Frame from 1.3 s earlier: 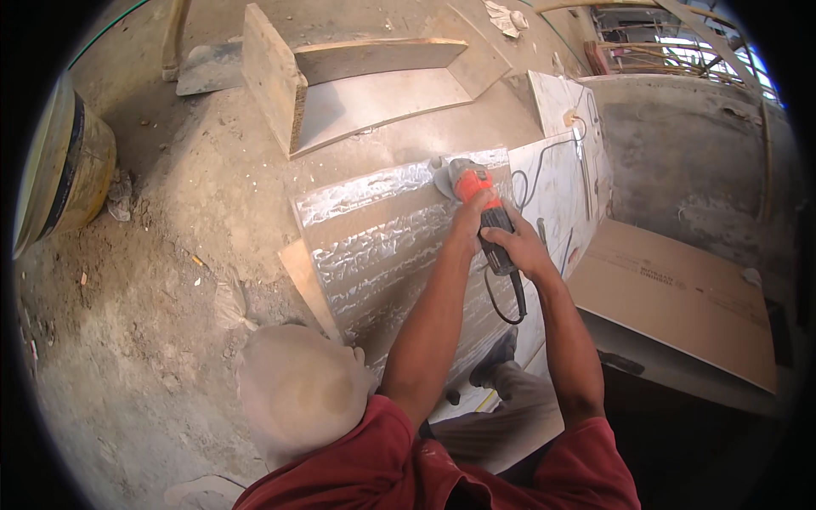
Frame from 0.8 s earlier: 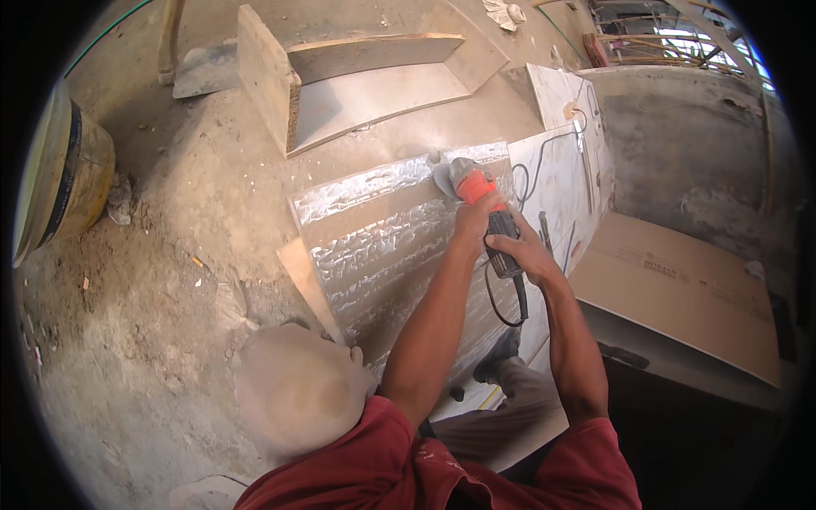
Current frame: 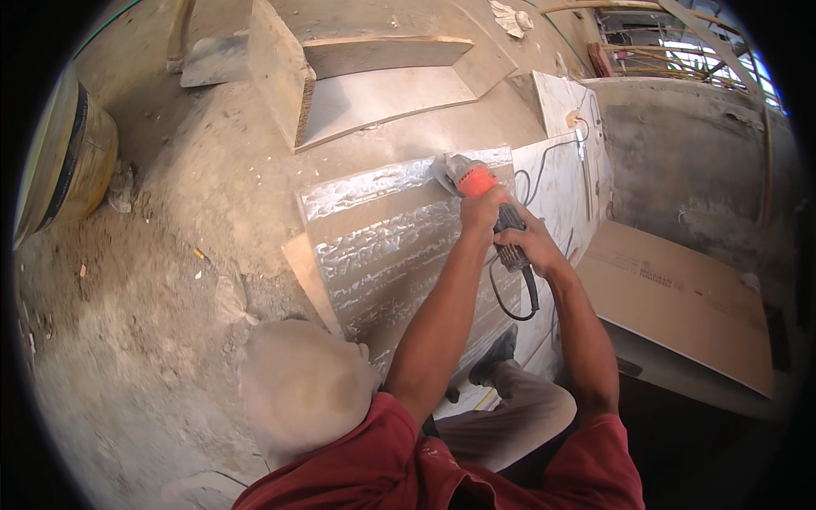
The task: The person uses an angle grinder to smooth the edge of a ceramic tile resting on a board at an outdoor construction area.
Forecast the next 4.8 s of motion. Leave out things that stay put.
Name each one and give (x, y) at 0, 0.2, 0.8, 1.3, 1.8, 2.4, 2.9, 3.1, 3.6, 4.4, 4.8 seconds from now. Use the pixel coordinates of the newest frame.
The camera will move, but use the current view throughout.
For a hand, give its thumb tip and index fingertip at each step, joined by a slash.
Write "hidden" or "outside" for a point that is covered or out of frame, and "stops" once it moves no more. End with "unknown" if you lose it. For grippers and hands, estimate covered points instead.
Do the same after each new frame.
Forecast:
left hand: (501, 187)/(496, 192) (500, 188)/(496, 193) (501, 191)/(497, 196) (493, 195)/(488, 200) (499, 198)/(487, 205) (498, 199)/(476, 206) (495, 199)/(487, 204) (500, 200)/(480, 204) (506, 187)/(507, 191) (491, 189)/(499, 192) (488, 188)/(495, 192)
right hand: (499, 237)/(499, 198) (499, 235)/(498, 198) (502, 239)/(501, 200) (497, 240)/(497, 205) (498, 246)/(496, 211) (497, 244)/(496, 210) (499, 241)/(498, 209) (499, 241)/(500, 210) (502, 244)/(518, 195) (498, 247)/(510, 192) (495, 247)/(507, 193)

